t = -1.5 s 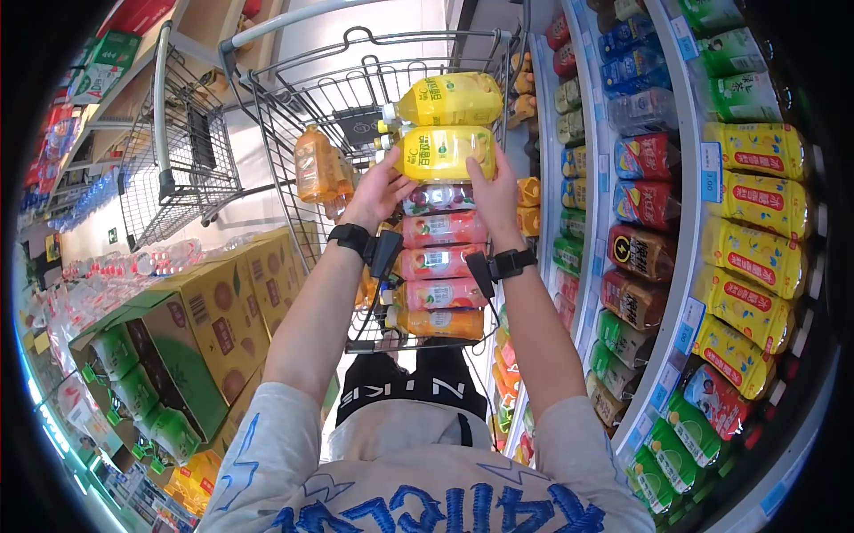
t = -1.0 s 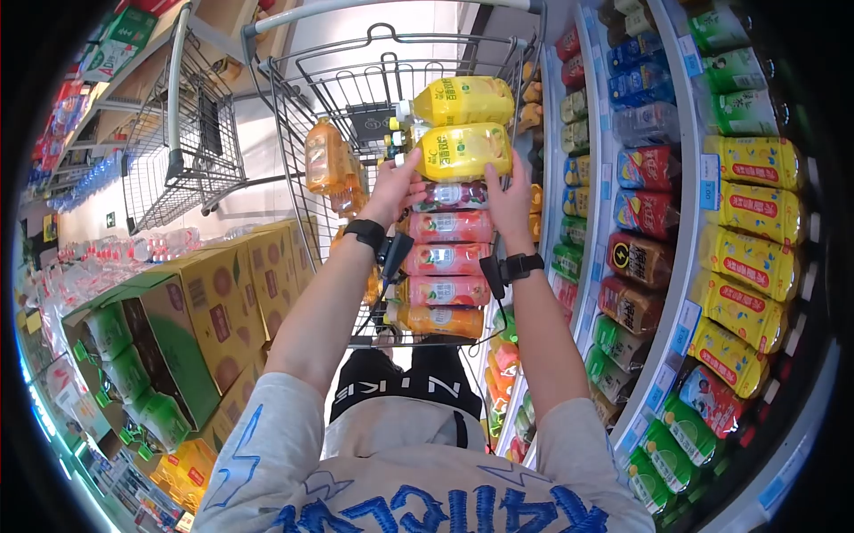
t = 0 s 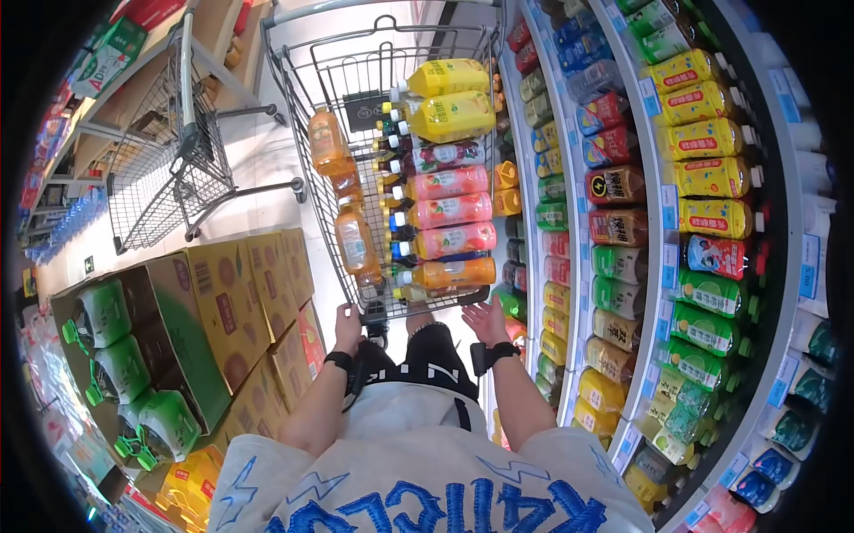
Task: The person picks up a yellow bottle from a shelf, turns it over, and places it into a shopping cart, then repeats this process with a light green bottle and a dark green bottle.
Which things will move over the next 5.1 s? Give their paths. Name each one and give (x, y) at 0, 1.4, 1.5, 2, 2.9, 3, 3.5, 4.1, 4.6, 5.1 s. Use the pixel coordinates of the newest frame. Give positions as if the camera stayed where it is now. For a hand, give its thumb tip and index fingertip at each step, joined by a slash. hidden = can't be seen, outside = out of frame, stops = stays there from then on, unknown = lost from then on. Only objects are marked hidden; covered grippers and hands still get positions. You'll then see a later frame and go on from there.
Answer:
shopping cart loaded with drinks: (396, 171) (388, 118) (386, 111) (377, 96) (359, 78) (360, 71) (461, 86) (714, 452) stops
left hand: (357, 305)/(353, 306) (347, 245)/(339, 251) (345, 238)/(337, 244) (332, 224)/(324, 227) (313, 197)/(308, 201) (315, 187)/(305, 190) (504, 246)/(499, 242) (643, 471)/(658, 464) (656, 477)/(689, 463) (648, 478)/(680, 460)
right hand: (497, 292)/(477, 300) (476, 238)/(484, 232) (474, 240)/(485, 226) (461, 226)/(476, 210) (494, 294)/(491, 289) (500, 303)/(498, 297) (542, 352)/(547, 338) (638, 460)/(643, 460) (663, 446)/(673, 451) (661, 445)/(667, 448)

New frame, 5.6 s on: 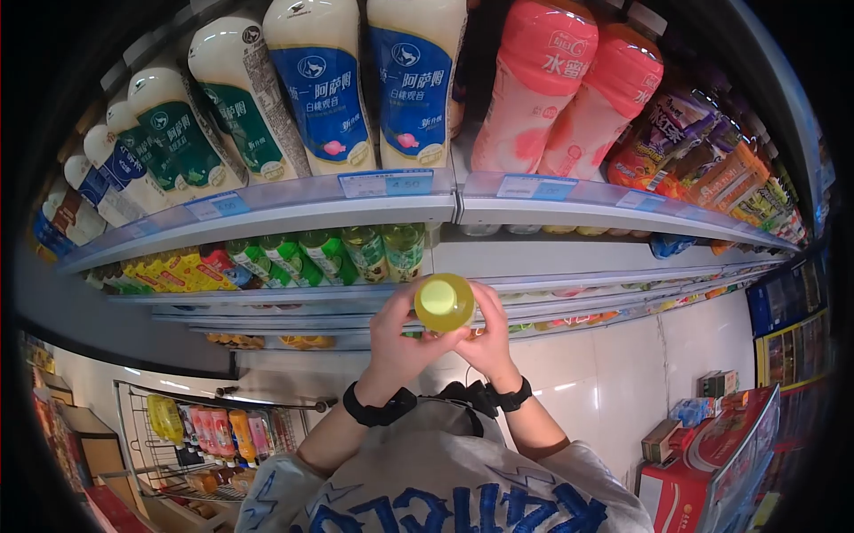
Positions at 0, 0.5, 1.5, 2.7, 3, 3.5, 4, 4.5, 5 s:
yellow juice bottle with green fruit label: (443, 305) (445, 309) (432, 308) (402, 322) (420, 303) (417, 332) (435, 325) (432, 348) (425, 355)
left hand: (456, 328)/(432, 283) (460, 329)/(437, 280) (417, 336)/(410, 290) (395, 348)/(392, 301) (403, 327)/(400, 293) (404, 357)/(411, 321) (415, 343)/(404, 305) (429, 373)/(420, 318) (412, 332)/(410, 300)
right hand: (445, 328)/(461, 283) (482, 333)/(440, 337) (494, 361)/(461, 324) (470, 356)/(420, 357) (447, 370)/(455, 321) (469, 360)/(421, 358) (441, 387)/(430, 339) (430, 387)/(430, 338) (441, 416)/(430, 365)

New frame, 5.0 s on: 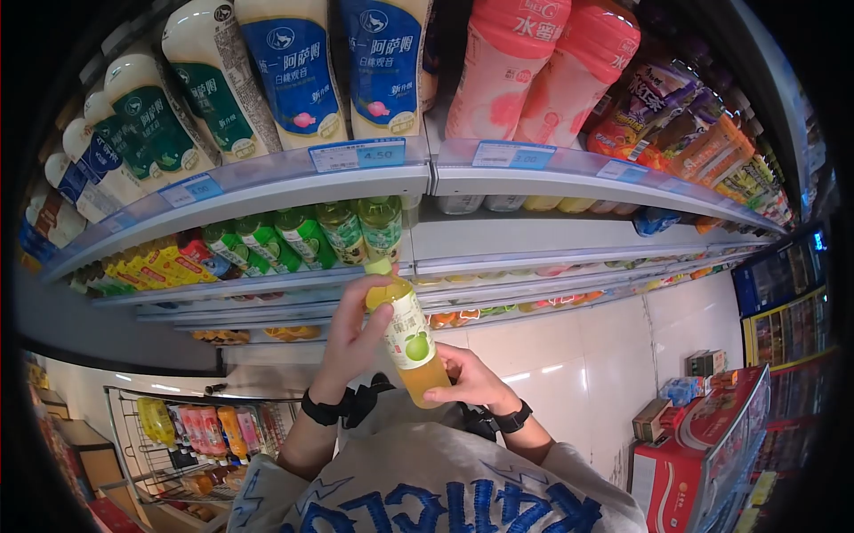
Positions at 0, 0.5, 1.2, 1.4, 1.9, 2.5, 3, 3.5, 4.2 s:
yellow juice bottle with green fruit label: (407, 336) (447, 331) (411, 363) (372, 391) (258, 465) (201, 481) (174, 436) (176, 428) (177, 426)
left hand: (391, 310)/(388, 277) (392, 297)/(428, 301) (342, 357)/(342, 339) (300, 396)/(310, 377) (221, 478)/(228, 468) (204, 511)/(207, 506) (176, 462)/(183, 461) (179, 451)/(183, 451) (193, 465)/(199, 463)
right hand: (426, 397)/(412, 346) (557, 362)/(468, 306) (467, 351)/(433, 343) (425, 380)/(404, 375) (275, 462)/(274, 456) (182, 454)/(188, 456) (156, 409)/(163, 413) (162, 408)/(169, 406) (187, 413)/(190, 403)

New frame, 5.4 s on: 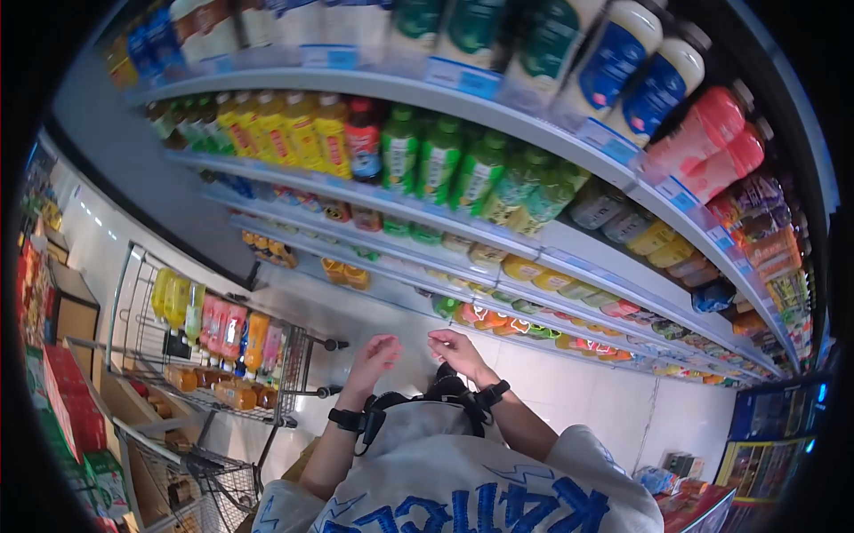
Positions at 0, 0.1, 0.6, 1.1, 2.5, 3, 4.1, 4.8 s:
green tea bottle with green cap: (550, 196) (550, 196) (552, 203) (554, 223) (510, 257) (518, 261) (528, 249) (520, 246)
left hand: (394, 343)/(396, 338) (432, 327)/(432, 321) (561, 219)/(554, 202) (571, 240)/(561, 188) (501, 259)/(498, 242) (480, 245)/(497, 238) (495, 236)/(498, 220) (494, 231)/(499, 216)
right hand: (431, 342)/(429, 337) (466, 328)/(464, 320) (548, 235)/(567, 213) (543, 234)/(563, 209) (561, 300)/(537, 280) (578, 297)/(570, 261) (582, 296)/(569, 264) (567, 306)/(559, 258)

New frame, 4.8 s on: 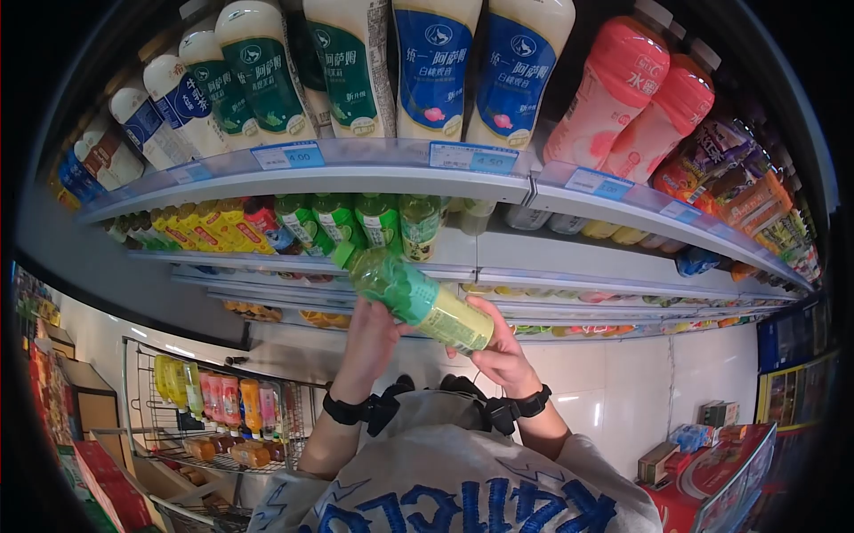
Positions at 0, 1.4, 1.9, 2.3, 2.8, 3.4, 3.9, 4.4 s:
green tea bottle with green cap: (418, 298) (464, 322) (480, 325) (498, 311) (418, 359) (248, 444) (211, 453) (198, 408)
left hand: (374, 298)/(390, 272) (459, 356)/(452, 269) (446, 273)/(456, 259) (456, 299)/(477, 308) (365, 345)/(376, 331) (216, 449)/(225, 434) (202, 473)/(207, 466) (199, 432)/(203, 428)
right hand: (478, 354)/(467, 299) (447, 372)/(447, 329) (502, 400)/(504, 307) (526, 372)/(526, 284) (456, 378)/(430, 339) (269, 445)/(262, 428) (215, 432)/(213, 422) (190, 390)/(196, 384)

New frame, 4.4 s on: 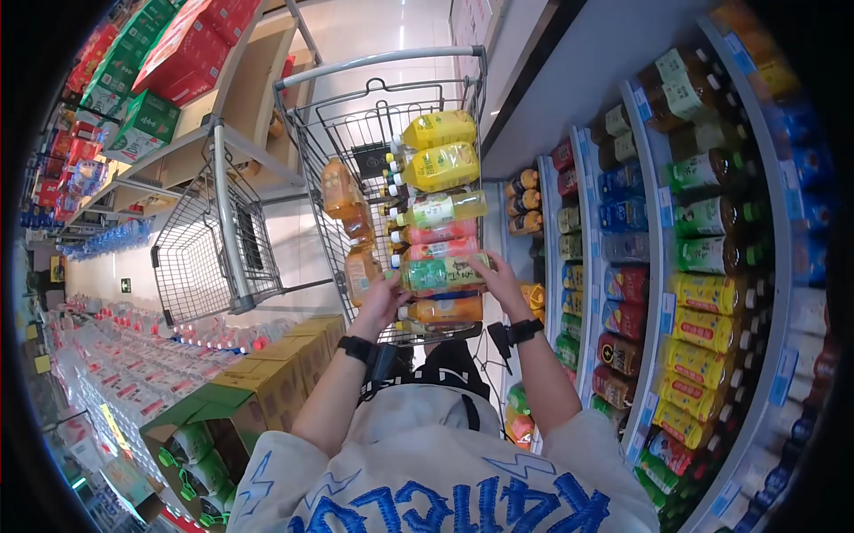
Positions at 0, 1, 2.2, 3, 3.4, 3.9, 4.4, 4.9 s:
green tea bottle with green cap: (442, 273) (447, 233) (454, 244) stops
green tea bottle with green cap: (631, 527) (631, 527) (631, 527) (631, 527) (632, 527) outside (604, 530) (606, 530)
left hand: (397, 270)/(405, 270) (404, 237)/(389, 229) (462, 426)/(464, 419) outside outside outside outside/(626, 532) outside/(628, 526)
right hand: (471, 261)/(475, 254) (475, 229)/(491, 215) (482, 466)/(495, 452) outside (619, 531)/outside outside outside outside

